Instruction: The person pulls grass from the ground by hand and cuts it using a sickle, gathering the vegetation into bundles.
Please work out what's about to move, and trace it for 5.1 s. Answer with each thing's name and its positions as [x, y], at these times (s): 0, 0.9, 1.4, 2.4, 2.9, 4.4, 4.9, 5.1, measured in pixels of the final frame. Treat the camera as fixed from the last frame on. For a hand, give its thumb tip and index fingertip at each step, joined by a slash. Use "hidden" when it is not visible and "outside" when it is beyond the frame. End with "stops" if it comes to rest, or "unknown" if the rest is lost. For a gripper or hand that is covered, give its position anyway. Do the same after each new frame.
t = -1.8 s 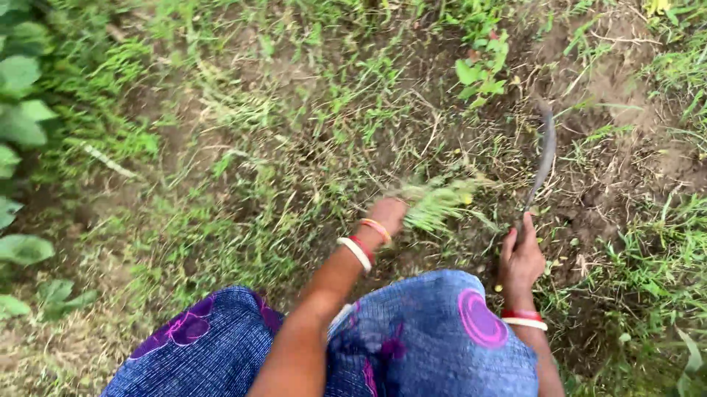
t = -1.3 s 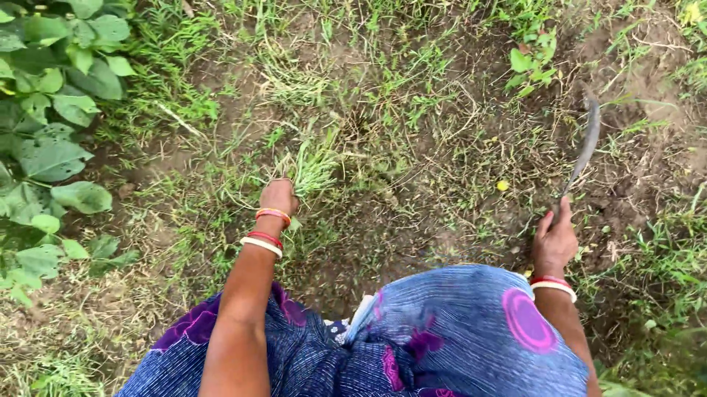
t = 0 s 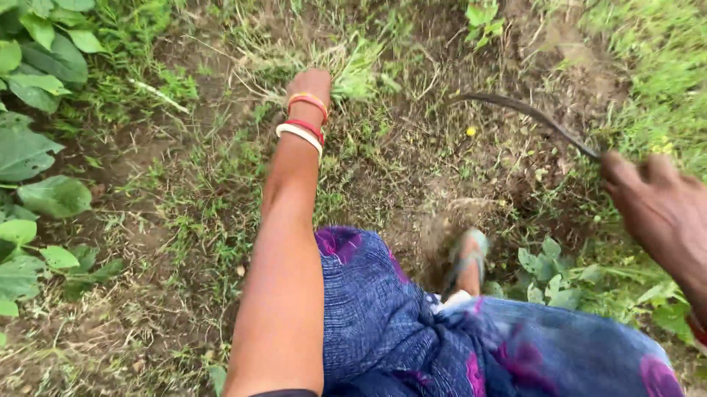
curved metal sickle: [547, 121] [443, 185] [423, 176] [402, 215] [430, 226] [374, 162] [381, 187] [389, 181]
bundle of green grass: [345, 75] [442, 116] [374, 145] [407, 158] [445, 165] [388, 134] [385, 129] [372, 129]
left hand: [317, 85]/[318, 84] [421, 151]/[409, 131] [371, 169]/[364, 171] [385, 178]/[383, 173] [435, 189]/[427, 183] [364, 140]/[368, 138] [364, 150]/[364, 143] [363, 157]/[360, 153]
right hand: [608, 181]/[609, 159] [450, 230]/[457, 220] [433, 215]/[434, 203] [403, 244]/[407, 231] [424, 263]/[430, 246] [374, 181]/[375, 171] [387, 223]/[387, 203] [396, 222]/[395, 209]

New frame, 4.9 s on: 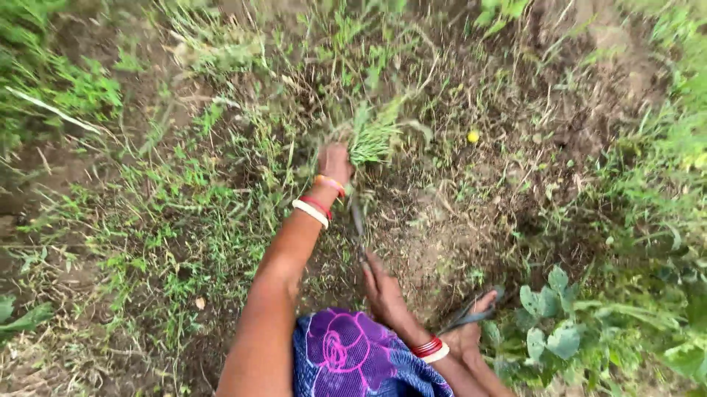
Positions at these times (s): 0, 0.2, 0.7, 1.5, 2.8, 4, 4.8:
curved metal sickle: [358, 224] [368, 213] [376, 208] [337, 258] [372, 273] [334, 232] [314, 217]
bundle of green grass: [368, 137] [351, 139] [394, 260] [316, 212] [375, 204] [328, 151] [298, 162]
left hand: [342, 162]/[343, 154] [341, 174]/[337, 168] [357, 274]/[355, 267] [300, 242]/[298, 237] [354, 230]/[354, 213] [311, 177]/[314, 174] [286, 191]/[280, 174]
right hand: [365, 269]/[365, 244] [375, 266]/[375, 246] [393, 278]/[392, 268] [354, 289]/[358, 281] [394, 317]/[396, 306] [352, 269]/[354, 264] [326, 246]/[331, 248]

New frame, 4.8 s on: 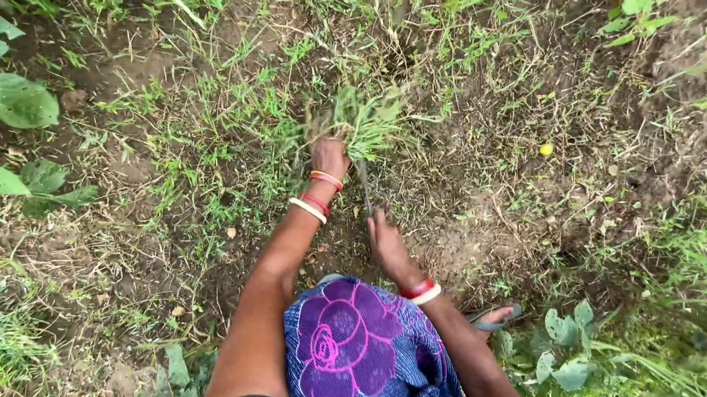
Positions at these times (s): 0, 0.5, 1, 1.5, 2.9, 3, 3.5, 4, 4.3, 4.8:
curved metal sickle: [366, 185] [371, 209] [403, 206] [375, 149] [364, 133] [370, 164] [412, 174] [364, 174] [354, 186] [395, 246]
bundle of green grass: [362, 127] [379, 136] [409, 176] [373, 96] [378, 78] [385, 99] [430, 210] [323, 139] [348, 136] [391, 199]
left hand: [341, 152]/[341, 133] [350, 157]/[360, 141] [387, 172]/[395, 170] [350, 125]/[351, 101] [351, 101]/[354, 91] [351, 113]/[357, 106] [398, 215]/[420, 195] [316, 176]/[313, 171] [325, 163]/[326, 151] [352, 206]/[369, 194]
right hand: [371, 217]/[373, 222] [382, 253]/[384, 247] [405, 235]/[407, 238] [375, 191]/[376, 197] [367, 164]/[374, 162] [373, 197]/[380, 191] [414, 239]/[416, 238] [377, 219]/[376, 222] [364, 222]/[367, 224] [405, 276]/[408, 263]

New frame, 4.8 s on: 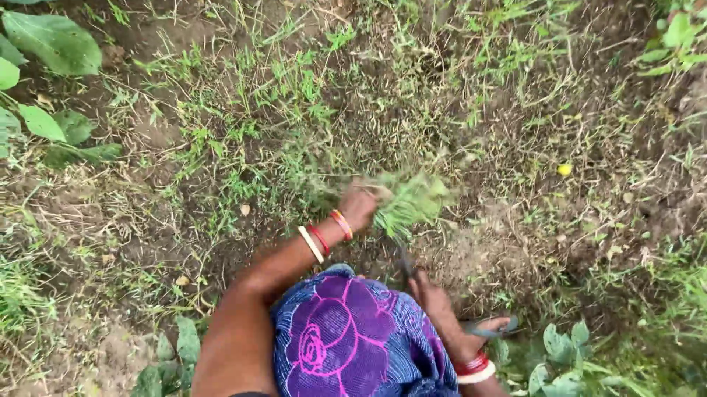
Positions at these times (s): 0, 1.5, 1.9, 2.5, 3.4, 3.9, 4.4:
curved metal sickle: [401, 248] [361, 205] [372, 146] [331, 125] [331, 126] [305, 123] [374, 198]
bundle of green grass: [404, 201] [347, 97] [280, 79] [329, 67] [290, 95] [291, 66] [377, 170]
left hand: [365, 203]/[383, 194] [321, 133]/[320, 122] [296, 109]/[287, 105] [312, 98]/[309, 69] [287, 125]/[274, 109] [278, 99]/[270, 71] [335, 164]/[347, 152]
right hand: [408, 280]/[412, 267] [379, 259]/[388, 252] [380, 200]/[380, 205] [340, 159]/[344, 163] [349, 173]/[354, 176] [319, 155]/[326, 157] [384, 228]/[385, 229]

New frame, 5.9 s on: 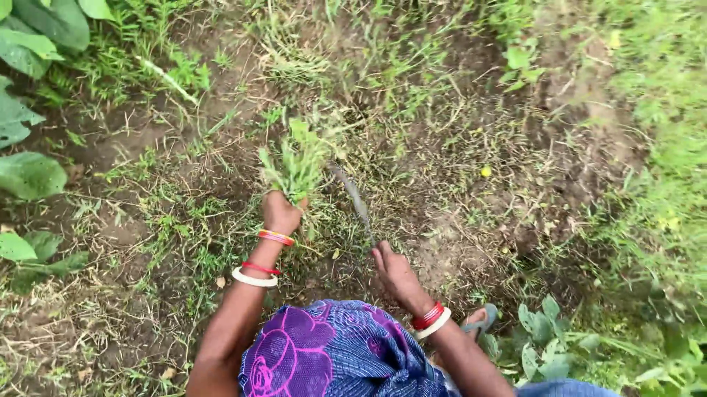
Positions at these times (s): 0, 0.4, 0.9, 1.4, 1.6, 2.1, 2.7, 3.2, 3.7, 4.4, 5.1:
curved metal sickle: [359, 206] [318, 253] [422, 180] [553, 233] [528, 300] [605, 231] [484, 263] [453, 205] [398, 168] [366, 154] [360, 151]
bundle of green grass: [296, 168] [263, 153] [228, 162] [224, 180] [223, 179] [225, 179] [230, 178] [233, 177] [231, 172] [231, 149] [170, 136]
left hand: [308, 196]/[297, 187] [283, 189]/[268, 180] [241, 199]/[232, 200] [230, 213]/[222, 214] [230, 216]/[223, 217] [231, 214]/[223, 213] [235, 211]/[228, 211] [238, 211]/[232, 210] [235, 212]/[230, 210] [230, 197]/[212, 194] [227, 158]/[163, 170]
right hand: [373, 253]/[375, 257] [339, 279]/[342, 275] [440, 238]/[449, 228] [601, 306]/[612, 293] [598, 382]/[587, 358] [596, 330]/[602, 312] [545, 295]/[537, 291] [516, 238]/[499, 244] [450, 187]/[441, 190] [400, 173]/[399, 166] [399, 174]/[397, 165]

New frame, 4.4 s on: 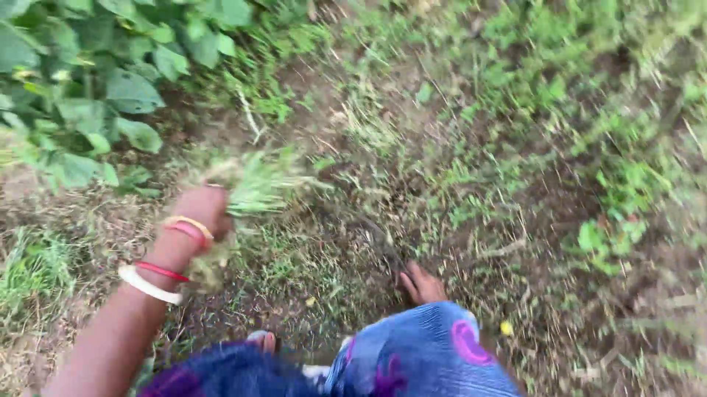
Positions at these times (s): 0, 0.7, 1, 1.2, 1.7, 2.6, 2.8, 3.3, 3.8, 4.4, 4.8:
curved metal sickle: [381, 239] [385, 231] [373, 229] [373, 244] [381, 250] [352, 263] [386, 278] [367, 271] [345, 284] [338, 289] [346, 301]
bundle of green grass: [252, 185] [210, 158] [218, 193] [226, 213] [317, 240] [328, 218] [345, 220] [335, 266] [305, 257] [309, 253] [308, 250]
left hand: [225, 222]/[216, 212] [240, 192]/[194, 179] [243, 218]/[225, 216] [261, 231]/[236, 225] [330, 272]/[324, 270] [326, 248]/[322, 246] [341, 252]/[339, 249] [325, 297]/[325, 293] [312, 281]/[308, 282] [310, 285]/[307, 286] [312, 280]/[307, 278]
right hand: [399, 277]/[405, 268] [405, 275]/[412, 264] [404, 277]/[408, 268] [411, 282]/[411, 276] [412, 291]/[415, 290] [371, 283]/[376, 277] [395, 296]/[397, 288] [393, 295]/[398, 296] [365, 299]/[373, 298] [358, 303]/[368, 307] [365, 314]/[367, 312]

